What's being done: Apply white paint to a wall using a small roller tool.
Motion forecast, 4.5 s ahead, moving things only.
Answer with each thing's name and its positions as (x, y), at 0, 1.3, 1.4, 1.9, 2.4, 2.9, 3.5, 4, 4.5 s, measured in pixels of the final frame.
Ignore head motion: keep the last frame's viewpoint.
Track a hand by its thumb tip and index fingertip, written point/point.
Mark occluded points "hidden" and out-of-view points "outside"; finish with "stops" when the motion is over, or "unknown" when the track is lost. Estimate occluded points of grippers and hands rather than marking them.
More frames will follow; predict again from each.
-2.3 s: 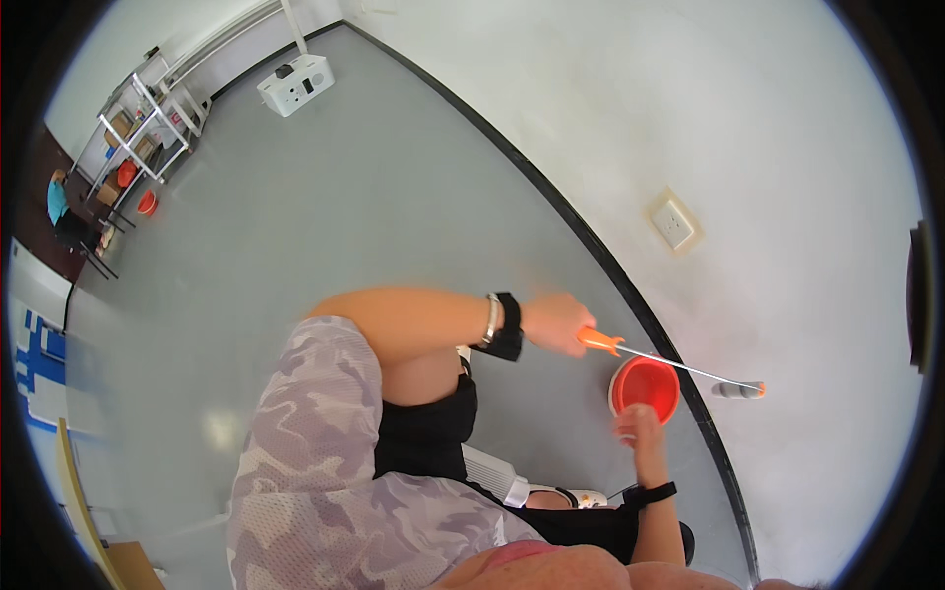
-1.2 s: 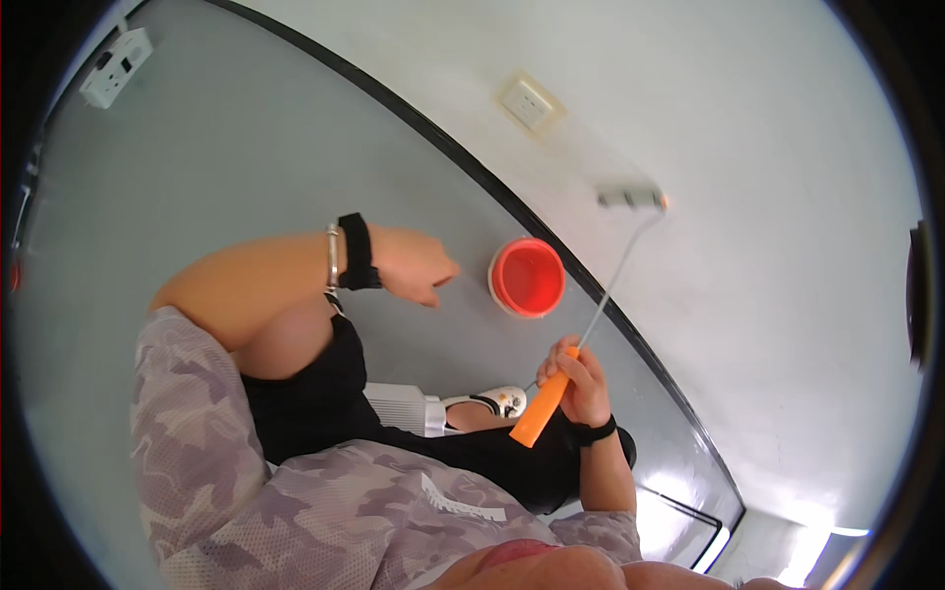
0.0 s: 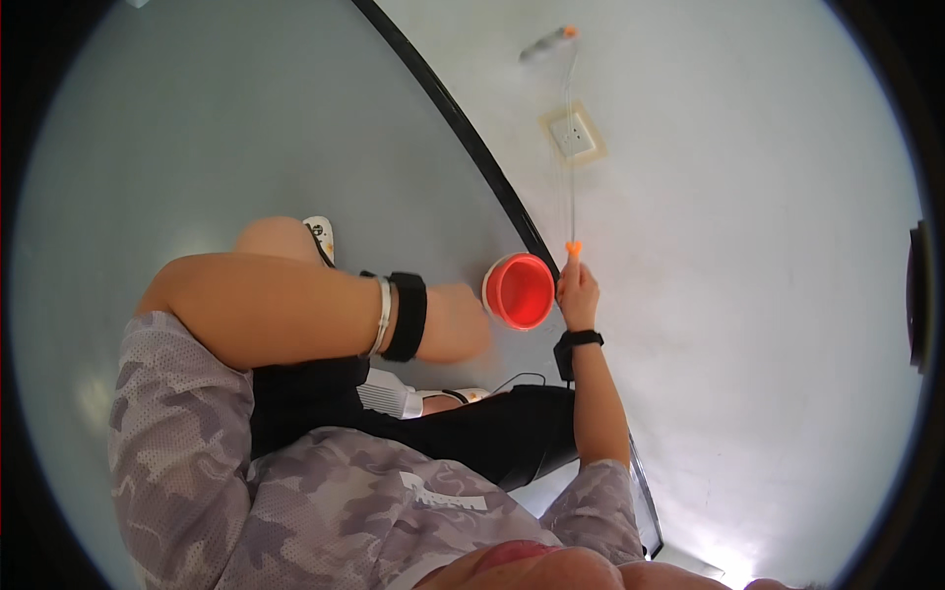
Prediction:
small paint roller with orange handle: (571, 170) (598, 103) (602, 107) (533, 121) (506, 132) (562, 40) (576, 19) (514, 70) (529, 169)
left hand: (456, 344)/(465, 338) (447, 335)/(453, 326) (448, 341)/(454, 331) (444, 334)/(456, 330) (454, 329)/(458, 325) (458, 327)/(459, 324) (463, 321)/(464, 318) stops
right hand: (570, 254)/(559, 276) (560, 199)/(554, 212) (564, 198)/(556, 210) (541, 199)/(548, 214) (528, 197)/(538, 213) (557, 126)/(561, 146) (569, 112)/(571, 131) (544, 143)/(554, 163) (549, 229)/(564, 245)

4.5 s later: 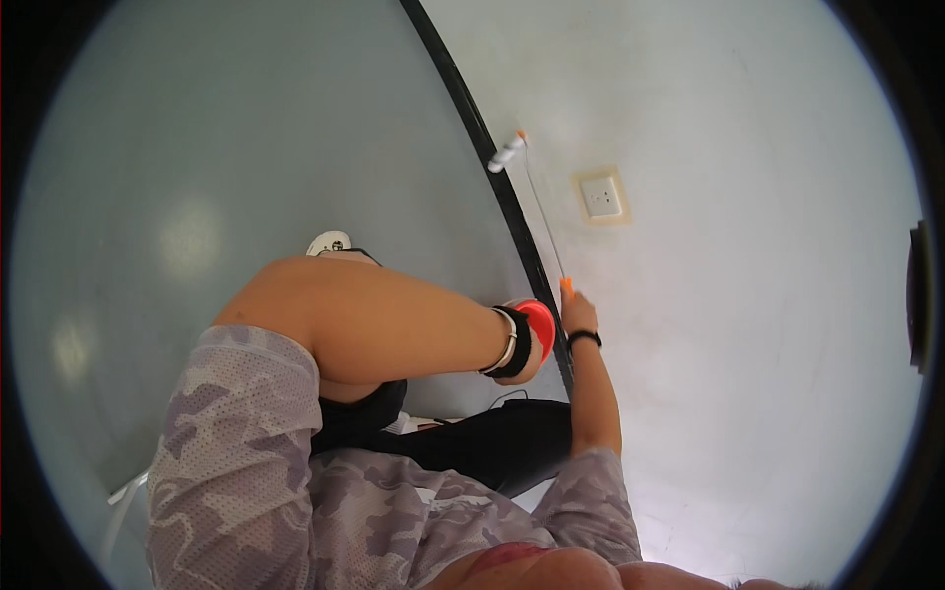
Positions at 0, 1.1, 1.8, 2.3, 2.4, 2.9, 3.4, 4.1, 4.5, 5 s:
small paint roller with orange handle: (545, 220) (591, 322) (556, 200) (589, 348) (579, 307) (523, 164) (541, 236) (563, 377) (584, 359) (539, 262)
left hand: (490, 362)/(493, 359) (498, 418)/(501, 416) (468, 418)/(464, 409) (450, 473)/(442, 463) (443, 469)/(436, 458) (489, 459)/(478, 450) (489, 448)/(482, 439) (454, 431)/(456, 423) (442, 397)/(447, 388) (442, 385)/(438, 378)
right hand: (556, 278)/(564, 293) (612, 387)/(621, 399) (586, 269)/(599, 285) (606, 408)/(615, 419) (595, 369)/(605, 379) (547, 222)/(556, 234) (567, 297)/(576, 309) (570, 429)/(575, 437) (589, 422)/(594, 428) (554, 320)/(563, 326)

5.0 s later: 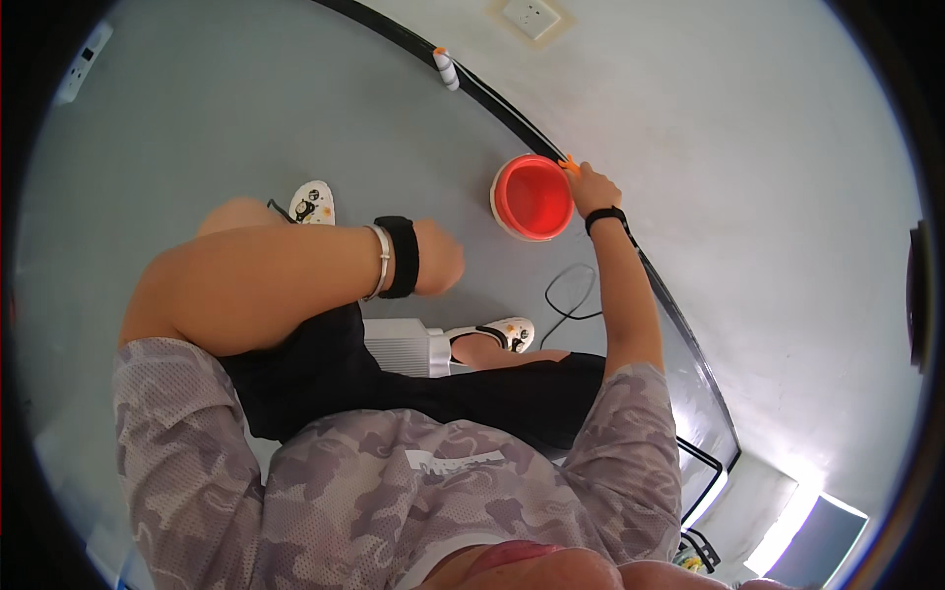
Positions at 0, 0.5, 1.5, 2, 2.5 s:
small paint roller with orange handle: (520, 115) (630, 239) (635, 265) (678, 378) (672, 322)
left hand: (433, 274)/(428, 268) (420, 272)/(425, 261) (430, 232)/(444, 219) (540, 247)/(560, 238) (538, 250)/(554, 245)
right hand: (566, 168)/(583, 173) (662, 297)/(673, 304) (660, 318)/(667, 328) (662, 395)/(643, 406) (648, 326)/(650, 328)

